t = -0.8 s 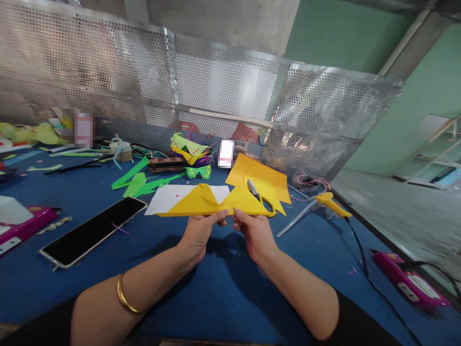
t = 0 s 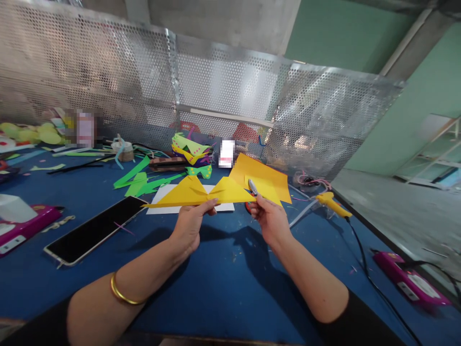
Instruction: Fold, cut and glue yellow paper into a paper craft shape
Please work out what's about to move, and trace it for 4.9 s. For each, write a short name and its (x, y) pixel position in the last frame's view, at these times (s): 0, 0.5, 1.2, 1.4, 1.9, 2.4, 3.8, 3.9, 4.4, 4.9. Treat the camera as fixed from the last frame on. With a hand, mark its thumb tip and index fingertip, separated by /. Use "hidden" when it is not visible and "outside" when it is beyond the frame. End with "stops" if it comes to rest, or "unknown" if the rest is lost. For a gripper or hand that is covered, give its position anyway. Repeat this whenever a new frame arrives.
folded yellow paper with two peaks: (209, 197) (208, 195) (229, 202) (234, 196) (241, 192) (217, 202) (237, 196) (240, 193) (249, 203) (238, 242)
left hand: (219, 201)/(213, 207) (220, 199)/(216, 207) (224, 203)/(218, 210) (216, 195)/(211, 203) (202, 185)/(208, 194) (224, 205)/(217, 213) (213, 193)/(210, 198) (208, 188)/(206, 194) (234, 224)/(239, 213) (231, 248)/(233, 247)
right hand: (254, 195)/(254, 200) (250, 196)/(247, 203) (241, 204)/(244, 209) (249, 199)/(252, 203) (253, 196)/(256, 199) (245, 200)/(249, 208) (249, 200)/(250, 204) (252, 198)/(254, 201) (263, 207)/(264, 213) (255, 248)/(253, 262)

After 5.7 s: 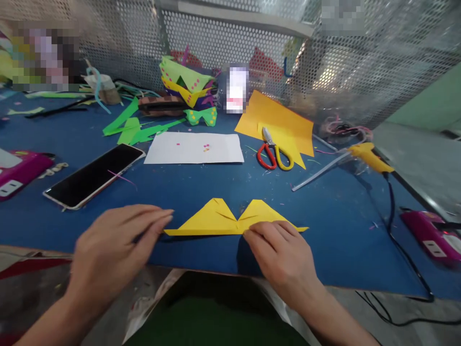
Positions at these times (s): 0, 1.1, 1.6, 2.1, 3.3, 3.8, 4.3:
folded yellow paper with two peaks: (237, 226) (226, 223) (232, 227) (238, 233) (236, 219) stops
left hand: (167, 220)/(174, 214) (304, 155)/(308, 134) unknown
right hand: (256, 237)/(245, 236) (250, 237)/(244, 246) unknown

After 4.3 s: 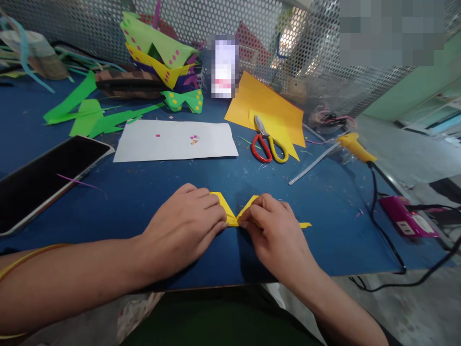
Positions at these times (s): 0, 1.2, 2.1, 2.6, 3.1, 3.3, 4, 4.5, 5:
folded yellow paper with two peaks: (235, 222) (233, 221) (232, 217) (233, 217) (237, 214) (236, 213) (243, 210) (243, 210) (246, 207)
left hand: (226, 218)/(218, 228) (227, 239)/(222, 240) (228, 249)/(233, 234) (228, 247)/(235, 231) (226, 244)/(243, 235) (225, 244)/(244, 235) (237, 250)/(256, 232) (239, 252)/(253, 230) (252, 255)/(266, 227)
right hand: (249, 219)/(244, 226) (245, 216)/(243, 221) (249, 217)/(244, 216) (257, 218)/(251, 214) (258, 215)/(252, 213) (256, 215)/(253, 214) (265, 216)/(264, 215) (274, 218)/(273, 213) (283, 216)/(287, 214)

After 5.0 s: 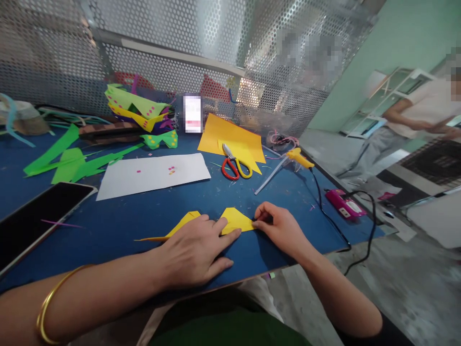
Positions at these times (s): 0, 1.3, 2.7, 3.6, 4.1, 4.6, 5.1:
folded yellow paper with two peaks: (223, 220) (219, 223) (204, 197) (188, 174) (200, 181) (207, 180) (206, 180)
left hand: (230, 260)/(240, 233) (216, 263)/(233, 237) (190, 200)/(196, 207) (175, 180)/(177, 184) (191, 191)/(195, 180) (187, 183)/(186, 186) (189, 183)/(187, 187)
right hand: (254, 222)/(256, 220) (258, 237)/(250, 225) (214, 203)/(213, 199) (250, 161)/(245, 167) (202, 175)/(196, 184) (210, 179)/(206, 187) (209, 179)/(204, 186)

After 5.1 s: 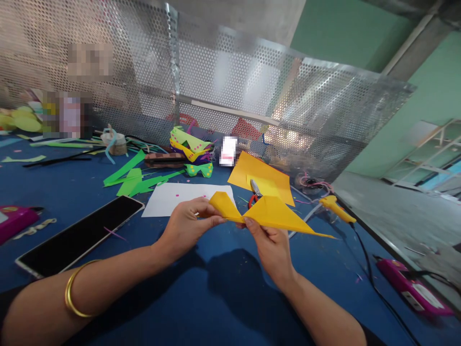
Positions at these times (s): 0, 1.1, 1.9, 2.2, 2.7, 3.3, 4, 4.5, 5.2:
folded yellow paper with two peaks: (242, 218) (241, 225) (244, 224) (245, 223) (253, 222) (255, 220) (258, 221) (263, 219) (257, 216)
left hand: (225, 217)/(223, 221) (231, 240)/(230, 240) (233, 239)/(230, 245) (233, 238)/(228, 244) (235, 238)/(229, 248) (234, 236)/(228, 244) (236, 240)/(229, 251) (234, 234)/(227, 247) (235, 235)/(228, 246)
right hand: (246, 219)/(239, 224) (234, 227)/(234, 231) (235, 227)/(236, 234) (236, 225)/(238, 232) (238, 225)/(239, 233) (241, 222)/(242, 228) (236, 227)/(236, 231) (241, 221)/(241, 227) (235, 230)/(239, 231)

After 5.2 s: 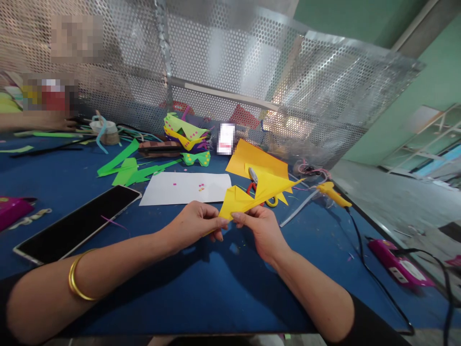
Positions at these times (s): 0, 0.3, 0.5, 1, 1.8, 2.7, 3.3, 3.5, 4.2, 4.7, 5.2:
folded yellow paper with two peaks: (254, 202) (249, 208) (246, 207) (238, 215) (247, 207) (253, 201) (250, 198) (250, 200) (244, 207) stops
left hand: (233, 220)/(226, 231) (234, 224)/(229, 233) (230, 226)/(226, 232) (234, 229)/(234, 231) (229, 226)/(224, 231) (226, 225)/(221, 234) (225, 218)/(218, 229) (226, 222)/(219, 233) (232, 224)/(229, 235) (229, 226)/(226, 236) (234, 230)/(229, 241)
right hand: (232, 215)/(237, 217) (229, 219)/(230, 223) (236, 211)/(238, 216) (231, 215)/(235, 227) (241, 207)/(245, 214) (247, 202)/(251, 210) (242, 204)/(243, 211) (239, 208)/(242, 218) (231, 216)/(235, 228) (236, 209)/(242, 219) (247, 201)/(252, 212)

